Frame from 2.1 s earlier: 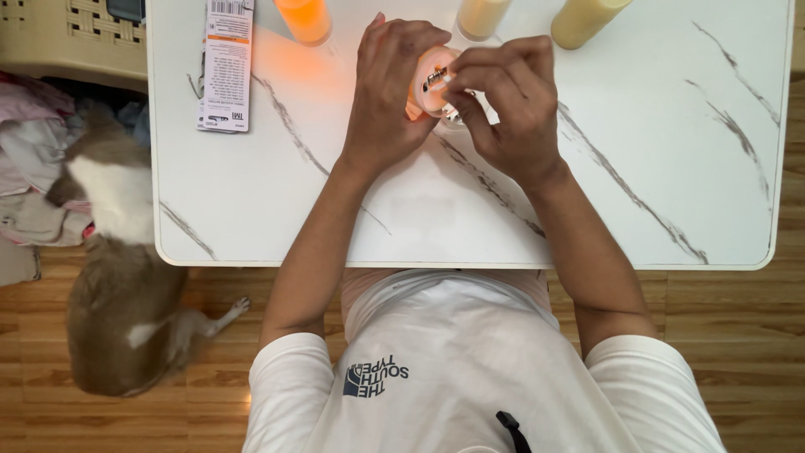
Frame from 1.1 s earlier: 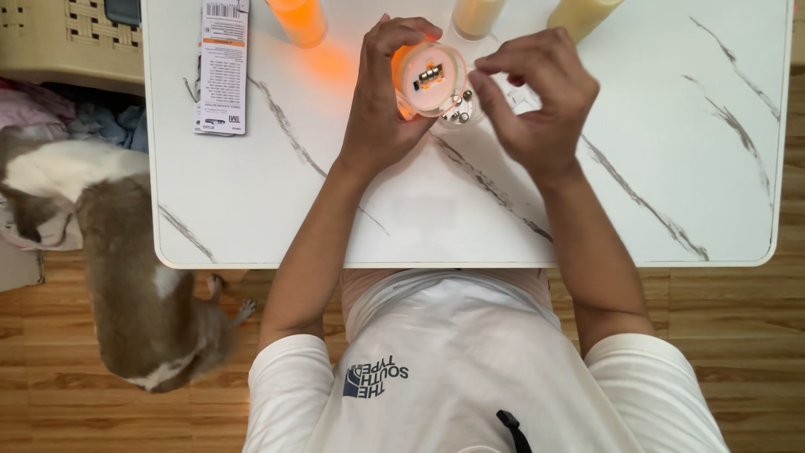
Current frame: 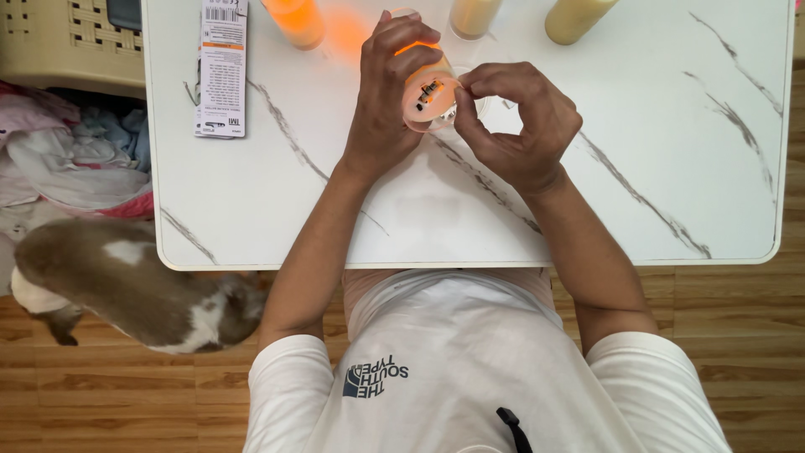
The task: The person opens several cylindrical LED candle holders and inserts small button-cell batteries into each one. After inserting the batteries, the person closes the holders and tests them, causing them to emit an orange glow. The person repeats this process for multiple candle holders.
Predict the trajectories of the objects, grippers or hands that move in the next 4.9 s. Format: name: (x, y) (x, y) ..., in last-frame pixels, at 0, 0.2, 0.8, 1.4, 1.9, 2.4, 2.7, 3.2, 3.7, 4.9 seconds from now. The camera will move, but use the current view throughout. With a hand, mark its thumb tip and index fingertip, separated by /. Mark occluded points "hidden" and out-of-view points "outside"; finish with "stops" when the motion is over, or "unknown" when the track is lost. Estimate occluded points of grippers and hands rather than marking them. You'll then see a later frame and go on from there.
LED candle in clear holder: (421, 78) (427, 78) (428, 75) (425, 72) (427, 78) (431, 85) (430, 76) (422, 67) (424, 68) (437, 54)
row of button-cell batteries: (428, 92) (438, 78) (445, 75) (452, 72) (448, 75) (457, 80) (452, 75) hidden hidden hidden
left hand: (453, 93)/(437, 52) (449, 91)/(433, 40) (426, 97)/(441, 50) (445, 95)/(445, 33) (450, 97)/(448, 39) (447, 112)/(460, 47) (436, 100)/(456, 38) (428, 80)/(455, 40) (421, 78)/(452, 39) (431, 82)/(435, 23)
right hand: (460, 86)/(480, 82) (460, 78)/(466, 74) (461, 77)/(467, 59) (465, 71)/(466, 56) (450, 90)/(449, 86) (460, 93)/(463, 89) (471, 77)/(475, 67) (460, 74)/(465, 60) (459, 78)/(459, 57) (511, 89)/(512, 70)

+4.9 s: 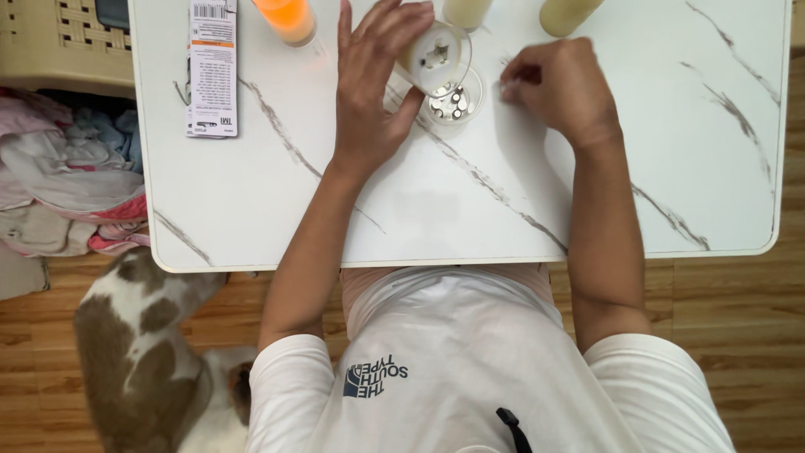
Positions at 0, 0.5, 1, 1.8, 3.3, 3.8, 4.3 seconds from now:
LED candle in clear holder: (429, 53) (429, 61) (426, 62) (415, 50) hidden (377, 11) (377, 11)
LED candle in clear holder: (287, 19) (287, 19) (287, 19) (287, 19) (303, 23) (292, 20) (422, 40)
small white battery cover: (502, 88) (440, 76) (440, 74) (423, 58) hidden hidden hidden
left hand: (424, 81)/(426, 21) (426, 89)/(438, 33) (422, 89)/(439, 35) (424, 79)/(399, 24) (338, 15)/outside outside (434, 77)/(379, 10)
right hand: (506, 86)/(506, 67) (447, 82)/(456, 61) (438, 82)/(446, 62) (440, 102)/(437, 60) unknown

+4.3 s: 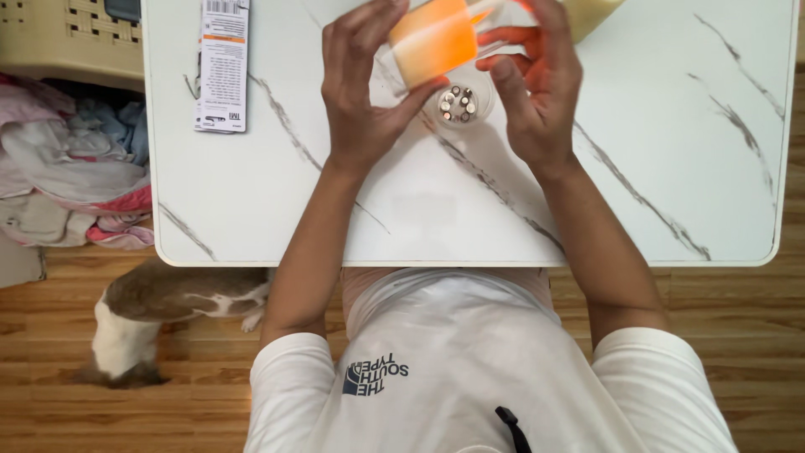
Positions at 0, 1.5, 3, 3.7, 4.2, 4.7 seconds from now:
LED candle in clear holder: (438, 40) (432, 80) (432, 76) (424, 71) (436, 75) (434, 83)
small white battery cover: hidden (434, 86) (439, 93) (521, 84) hidden hidden
row of button-cell batteries: hidden hidden hidden (422, 69) (438, 73) (455, 80)
left hand: (444, 78)/(394, 9) (464, 88)/(449, 34) (447, 90)/(456, 27) (454, 88)/(427, 33) (451, 106)/(445, 25) (444, 112)/(458, 40)
right hand: (495, 62)/outside (453, 87)/(456, 86) (450, 98)/(445, 89) (528, 81)/(528, 65) (481, 75)/(486, 67) (465, 87)/(469, 82)

